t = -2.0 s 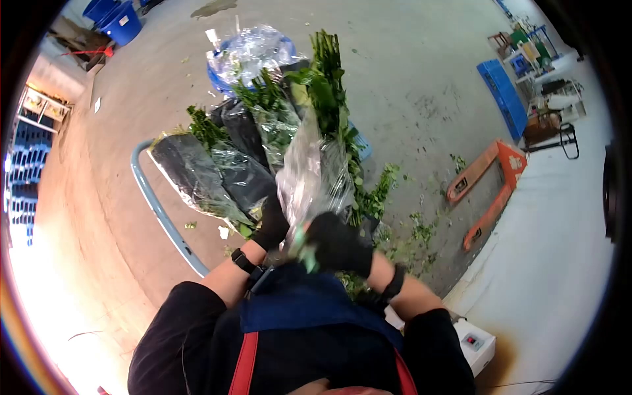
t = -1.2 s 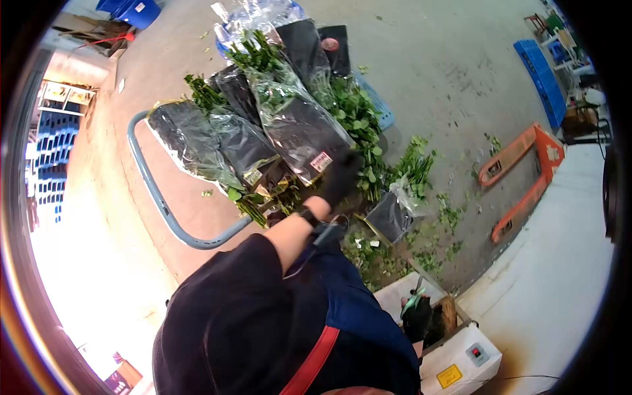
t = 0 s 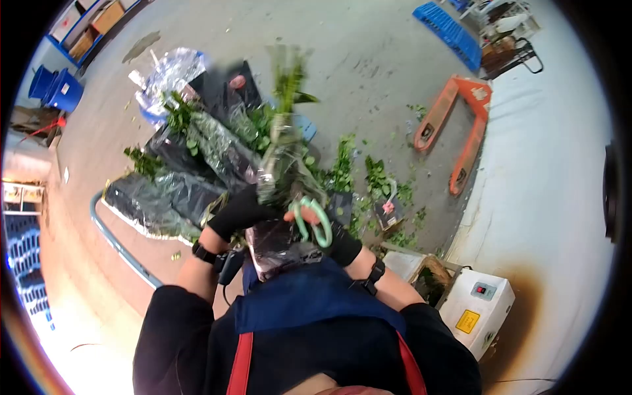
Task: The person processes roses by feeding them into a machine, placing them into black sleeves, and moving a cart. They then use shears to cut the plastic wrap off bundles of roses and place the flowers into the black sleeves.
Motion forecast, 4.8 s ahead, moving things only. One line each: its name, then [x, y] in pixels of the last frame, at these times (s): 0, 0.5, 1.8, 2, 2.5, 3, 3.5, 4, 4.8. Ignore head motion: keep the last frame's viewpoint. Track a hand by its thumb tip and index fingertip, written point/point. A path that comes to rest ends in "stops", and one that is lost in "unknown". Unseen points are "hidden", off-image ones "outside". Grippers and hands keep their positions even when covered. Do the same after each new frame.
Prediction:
mint-green handled scissors: [307, 211] [327, 221] [368, 189] [353, 214] [375, 226] [340, 219] [346, 220] stops
rose bundle in black and clear wrap: [281, 183] [295, 192] [320, 195] [313, 194] [309, 195] [315, 196] [318, 196] [323, 200] [315, 200]
left hand: [277, 211]/[283, 190] [299, 207]/[300, 194] [328, 218]/[325, 208] [325, 211]/[320, 205] [312, 224]/[303, 212] [321, 221]/[312, 211] [324, 220]/[315, 214] [330, 224]/[319, 214] [324, 228]/[314, 218]
right hand: [307, 207]/[290, 211] [323, 221]/[313, 220] [367, 183]/[356, 179] [350, 204]/[351, 191] [377, 223]/[364, 227] [339, 214]/[327, 211] [352, 215]/[333, 219] [354, 219]/[338, 218] [349, 216]/[337, 214]

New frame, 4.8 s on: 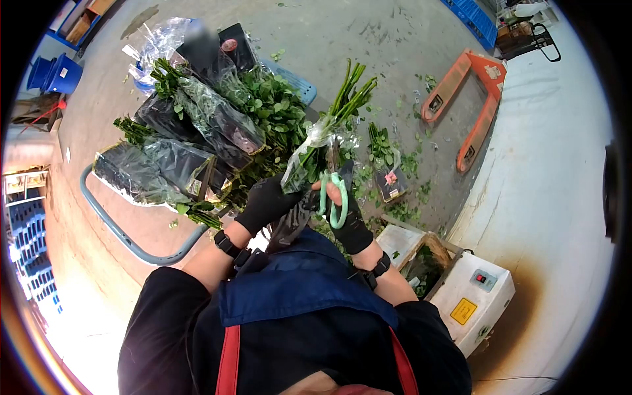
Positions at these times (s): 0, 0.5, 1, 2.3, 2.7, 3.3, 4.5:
mint-green handled scissors: [333, 186] [431, 138] [369, 197] [244, 168] [272, 151] [303, 142] [363, 154]
rose bundle in black and clear wrap: [308, 166] [307, 170] [336, 158] [362, 147] stops
rose bundle in black and clear wrap: [217, 117] [217, 117] [217, 117] [243, 119] [256, 147] [287, 154] [307, 152]
left hand: [303, 194]/[295, 182] [300, 205]/[291, 195] [330, 161]/[319, 146] [209, 135]/[211, 120] [222, 159]/[227, 142] [268, 181]/[268, 157] [274, 188]/[280, 179]
right hand: [330, 182]/[318, 178] [413, 133]/[417, 126] [362, 208]/[369, 191] [241, 170]/[239, 172] [264, 153]/[254, 159] [305, 134]/[290, 141] [352, 156]/[350, 156]

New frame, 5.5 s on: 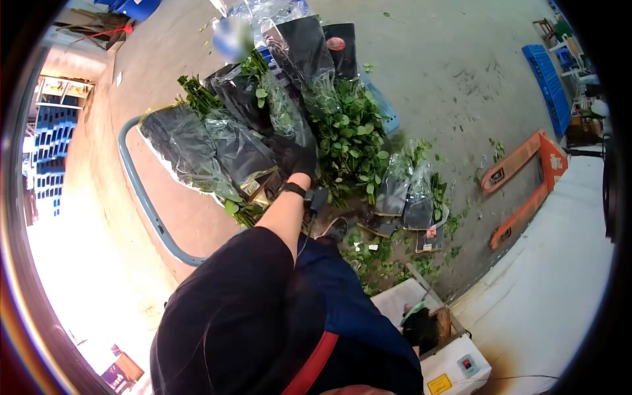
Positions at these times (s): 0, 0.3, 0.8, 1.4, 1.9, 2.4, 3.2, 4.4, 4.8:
mint-green handled scissors: [415, 308] [388, 275] [354, 198] [377, 232] [387, 261] [422, 215] [477, 206] [468, 290] [446, 303]
rose bundle in black and clear wrap: [286, 120] [292, 123] [329, 176] [351, 205] [359, 215] [366, 223] [377, 233] [402, 267] [403, 270]
left hand: [318, 141]/[286, 135] [300, 132]/[288, 134] [307, 199]/[312, 185] [334, 232]/[340, 220] [346, 240]/[351, 232] [350, 257]/[355, 242] [355, 272]/[364, 255] [358, 289]/[381, 270] [362, 288]/[386, 271]
right hand: [406, 306]/[414, 309] [377, 280]/[389, 274] [363, 192]/[339, 195] [383, 223]/[366, 229] [396, 248]/[381, 253] [431, 206]/[412, 214] [492, 219]/[497, 204] [481, 306]/[490, 286] [457, 315]/[461, 300]

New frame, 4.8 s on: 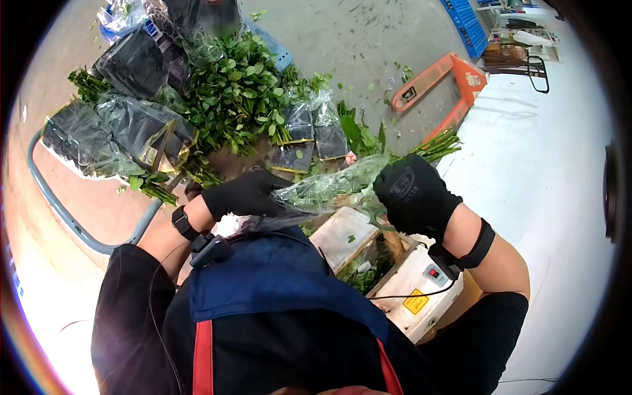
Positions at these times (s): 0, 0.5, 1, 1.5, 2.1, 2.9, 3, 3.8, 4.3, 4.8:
mint-green handled scissors: [375, 202] [324, 227] [355, 160] [359, 122] [340, 228] [303, 212] [294, 198] [369, 126] [447, 196] [329, 213]
rose bundle in black and clear wrap: [321, 188] [304, 180] [268, 134] [267, 133] [297, 143] [315, 130] stops
rose bundle in black and clear wrap: [84, 143] [84, 143] [84, 143] [84, 143] [84, 143] [84, 143] [85, 143] [309, 54] [303, 87] [253, 117]
left hand: [276, 213]/[297, 188] [262, 193]/[281, 170] [229, 161]/[238, 138] [215, 158]/[221, 141] [290, 142]/[287, 136] [87, 147]/[72, 162] [91, 148]/[81, 150] [286, 147]/[307, 136] [276, 141]/[326, 41] [249, 174]/[252, 170]
right hand: [394, 212]/[392, 195] [344, 220]/[339, 204] [345, 168]/[350, 155] [340, 128]/[347, 121] [332, 224]/[335, 227] [292, 215]/[302, 212] [284, 204]/[295, 199] [353, 104]/[358, 103] [426, 193]/[434, 155] [326, 214]/[312, 204]

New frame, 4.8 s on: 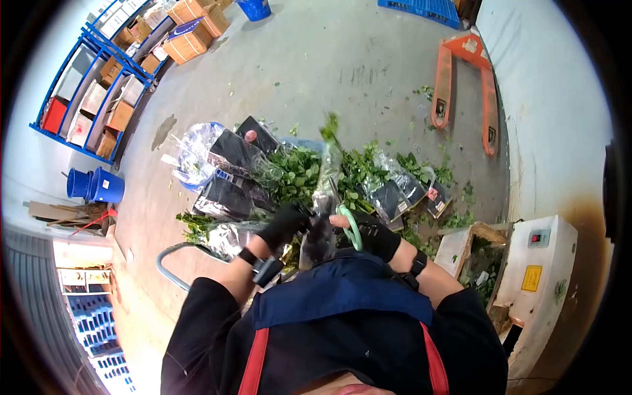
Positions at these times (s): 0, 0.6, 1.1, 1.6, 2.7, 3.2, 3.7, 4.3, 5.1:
mint-green handled scissors: [346, 219] [367, 248] [333, 247] [267, 246] [321, 220] [326, 208] [322, 189] [328, 192] [334, 187]
rose bundle in black and clear wrap: [322, 202] [355, 244] stops
rose bundle in black and clear wrap: [235, 239] [235, 239] [244, 241] [233, 239] [295, 209] [303, 206] [314, 206] [317, 205] [324, 205]
left hand: [307, 225]/[310, 223] [252, 248]/[249, 244] [243, 244]/[243, 242] [227, 248]/[226, 247] [278, 225]/[280, 213] [287, 225]/[295, 221] [301, 219]/[307, 214] [305, 221]/[310, 218] [310, 224]/[311, 215]
right hand: [336, 217]/[337, 220] [358, 250]/[362, 252] [324, 253]/[331, 245] [259, 254]/[266, 245] [316, 208]/[309, 225] [312, 207]/[310, 213] [321, 182]/[312, 195] [324, 182]/[319, 197] [326, 180]/[325, 195]

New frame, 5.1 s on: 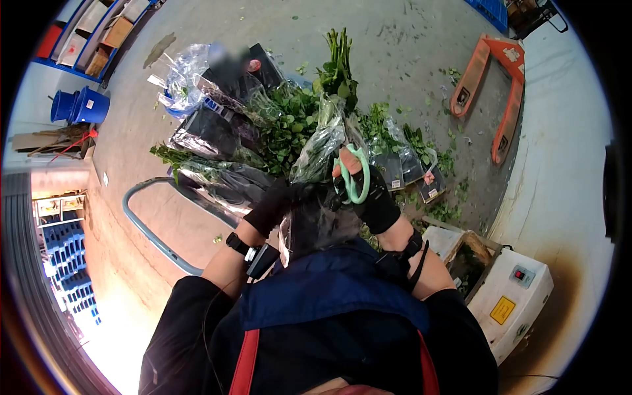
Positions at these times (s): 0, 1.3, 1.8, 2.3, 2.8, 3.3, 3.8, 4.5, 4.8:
mint-green handled scissors: [353, 163] [365, 154] [353, 157] [377, 129] [357, 206] [417, 180] [355, 206] [392, 198] [374, 180]
rose bundle in black and clear wrap: [339, 208] [339, 208] [339, 208] [339, 208] [339, 208] [339, 208] [344, 202] [364, 179] [334, 180]
rose bundle in black and clear wrap: [324, 168] [287, 151] [282, 148] [303, 155] [313, 178] [389, 154] [403, 127] stops
left hand: [306, 193]/[308, 180] [273, 180]/[279, 173] [262, 168]/[265, 167] [266, 176]/[270, 166] [276, 165]/[281, 170] [353, 170]/[355, 162] [324, 201]/[323, 204] [342, 187]/[350, 177] [313, 186]/[318, 180]
right hand: [347, 153]/[337, 169] [349, 157]/[364, 154] [344, 162]/[343, 158] [372, 127]/[365, 123] [348, 202]/[339, 201] [406, 178]/[411, 173] [352, 203]/[356, 204] [378, 194]/[380, 187] [365, 186]/[377, 174]

